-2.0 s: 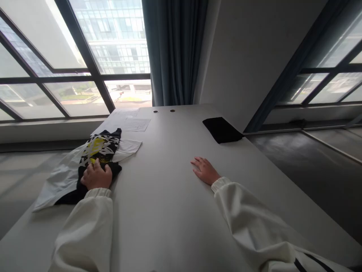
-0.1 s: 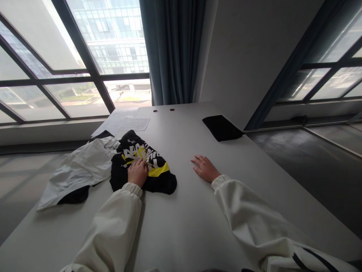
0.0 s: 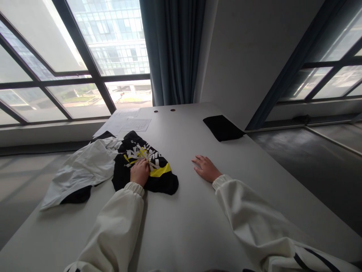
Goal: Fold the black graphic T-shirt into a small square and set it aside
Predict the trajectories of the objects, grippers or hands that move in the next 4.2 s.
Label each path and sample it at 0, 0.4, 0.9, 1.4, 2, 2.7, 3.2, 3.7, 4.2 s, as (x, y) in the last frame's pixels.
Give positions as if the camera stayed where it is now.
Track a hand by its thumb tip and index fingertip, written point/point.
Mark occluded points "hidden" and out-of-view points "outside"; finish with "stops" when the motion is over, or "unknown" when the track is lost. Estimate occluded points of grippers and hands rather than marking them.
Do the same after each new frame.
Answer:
black graphic T-shirt: (141, 162) (161, 166) (170, 172) (170, 172) (169, 170) (171, 160) (171, 156) (173, 166) (172, 166)
left hand: (148, 164)/(150, 162) (173, 173)/(178, 167) (179, 177)/(183, 172) (170, 176)/(172, 165) (158, 188)/(160, 188) (161, 191)/(162, 179) (148, 174)/(151, 173) (151, 175)/(150, 178) (145, 171)/(146, 171)
right hand: (195, 167)/(192, 161) (195, 165)/(190, 159) (192, 169)/(187, 162) (195, 167)/(190, 161) (187, 175)/(181, 166) (187, 180)/(180, 173) (193, 171)/(192, 165) (194, 171)/(195, 176) (200, 162)/(197, 164)

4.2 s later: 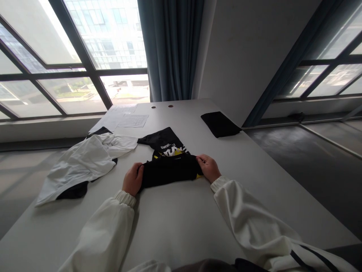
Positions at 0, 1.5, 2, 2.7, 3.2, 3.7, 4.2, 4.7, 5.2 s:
left hand: (142, 166)/(143, 166) (150, 174)/(150, 169) (143, 167)/(145, 168) (153, 174)/(150, 161) (155, 182)/(153, 178) (151, 173)/(149, 174) (150, 172)/(148, 170) (157, 186)/(160, 171) (155, 175)/(152, 175)
right hand: (197, 157)/(194, 159) (212, 151)/(212, 150) (223, 149)/(224, 148) (203, 158)/(207, 148) (196, 171)/(190, 159) (195, 168)/(195, 172) (198, 162)/(197, 164) (193, 174)/(190, 162) (194, 169)/(190, 171)

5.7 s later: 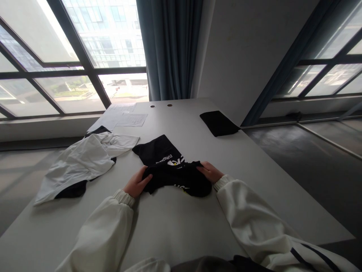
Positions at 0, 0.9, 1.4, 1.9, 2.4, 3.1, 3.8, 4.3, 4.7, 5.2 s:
black graphic T-shirt: (172, 170) (170, 170) (171, 173) (172, 182) (170, 182) (172, 193) (171, 182) stops
left hand: (152, 174)/(150, 172) (152, 173)/(153, 165) (153, 174)/(150, 175) (151, 174)/(147, 174) (150, 171)/(148, 170) (153, 174)/(152, 173) (139, 165)/(138, 163) (138, 170)/(141, 163) (142, 167)/(141, 166) (138, 164)/(138, 163)
right hand: (195, 166)/(196, 173) (193, 164)/(189, 170) (194, 164)/(191, 171) unknown

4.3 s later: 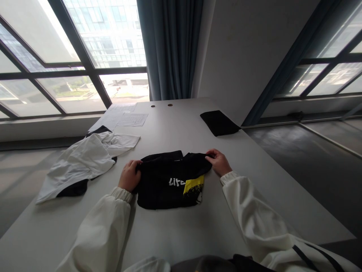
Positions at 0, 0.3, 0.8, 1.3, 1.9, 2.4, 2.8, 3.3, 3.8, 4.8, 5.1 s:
black graphic T-shirt: (171, 181) (171, 181) (170, 181) (171, 179) (172, 177) (176, 174) stops
left hand: (138, 169)/(142, 163) (142, 166)/(142, 166) (138, 164)/(139, 162) (136, 163)/(136, 162) (137, 163)/(136, 162) (138, 164)/(136, 162) (146, 168)/(145, 164) (136, 164)/(137, 161) (137, 164)/(137, 161) (140, 164)/(141, 160) (141, 165)/(143, 164)
right hand: (205, 157)/(206, 154) (205, 164)/(198, 159) (197, 181)/(186, 177) (209, 176)/(209, 177) (208, 166)/(204, 164) (235, 150)/(233, 154) (204, 160)/(202, 159) (205, 170)/(200, 167) (221, 178)/(225, 184) (175, 159)/(174, 157) (179, 156)/(178, 155)

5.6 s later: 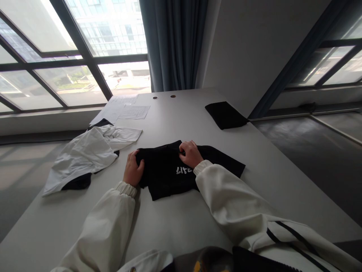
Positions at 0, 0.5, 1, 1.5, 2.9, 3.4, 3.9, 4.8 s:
black graphic T-shirt: (181, 168) (181, 169) (181, 169) (182, 165) (187, 160) stops
left hand: (142, 159)/(140, 150) (142, 160)/(137, 149) (145, 158)/(147, 156) (151, 162)/(148, 153) (158, 168)/(159, 167) (158, 170)/(153, 176) (156, 166)/(158, 160) (156, 154)/(157, 149)
right hand: (181, 153)/(180, 152) (180, 152)/(179, 153) (175, 160)/(175, 157) (182, 148)/(182, 147) (183, 157)/(183, 152) (188, 152)/(189, 143) (189, 150)/(187, 143) (187, 158)/(184, 150)

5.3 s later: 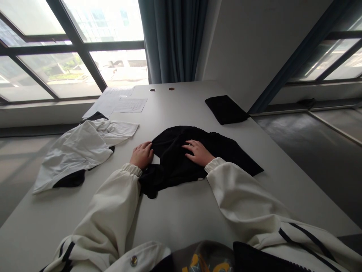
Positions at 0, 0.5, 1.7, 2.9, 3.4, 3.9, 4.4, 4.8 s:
left hand: (152, 150)/(153, 144) (146, 148)/(143, 141) (155, 151)/(158, 144) (156, 150)/(161, 142) (153, 146)/(156, 149) (154, 148)/(158, 150) (155, 151)/(153, 156) (154, 154)/(152, 160)
right hand: (186, 154)/(182, 147) (189, 146)/(185, 142) (187, 151)/(185, 143) (187, 151)/(185, 143) (187, 151)/(185, 143) (187, 151)/(185, 143) (187, 151)/(185, 143) (192, 153)/(188, 145)

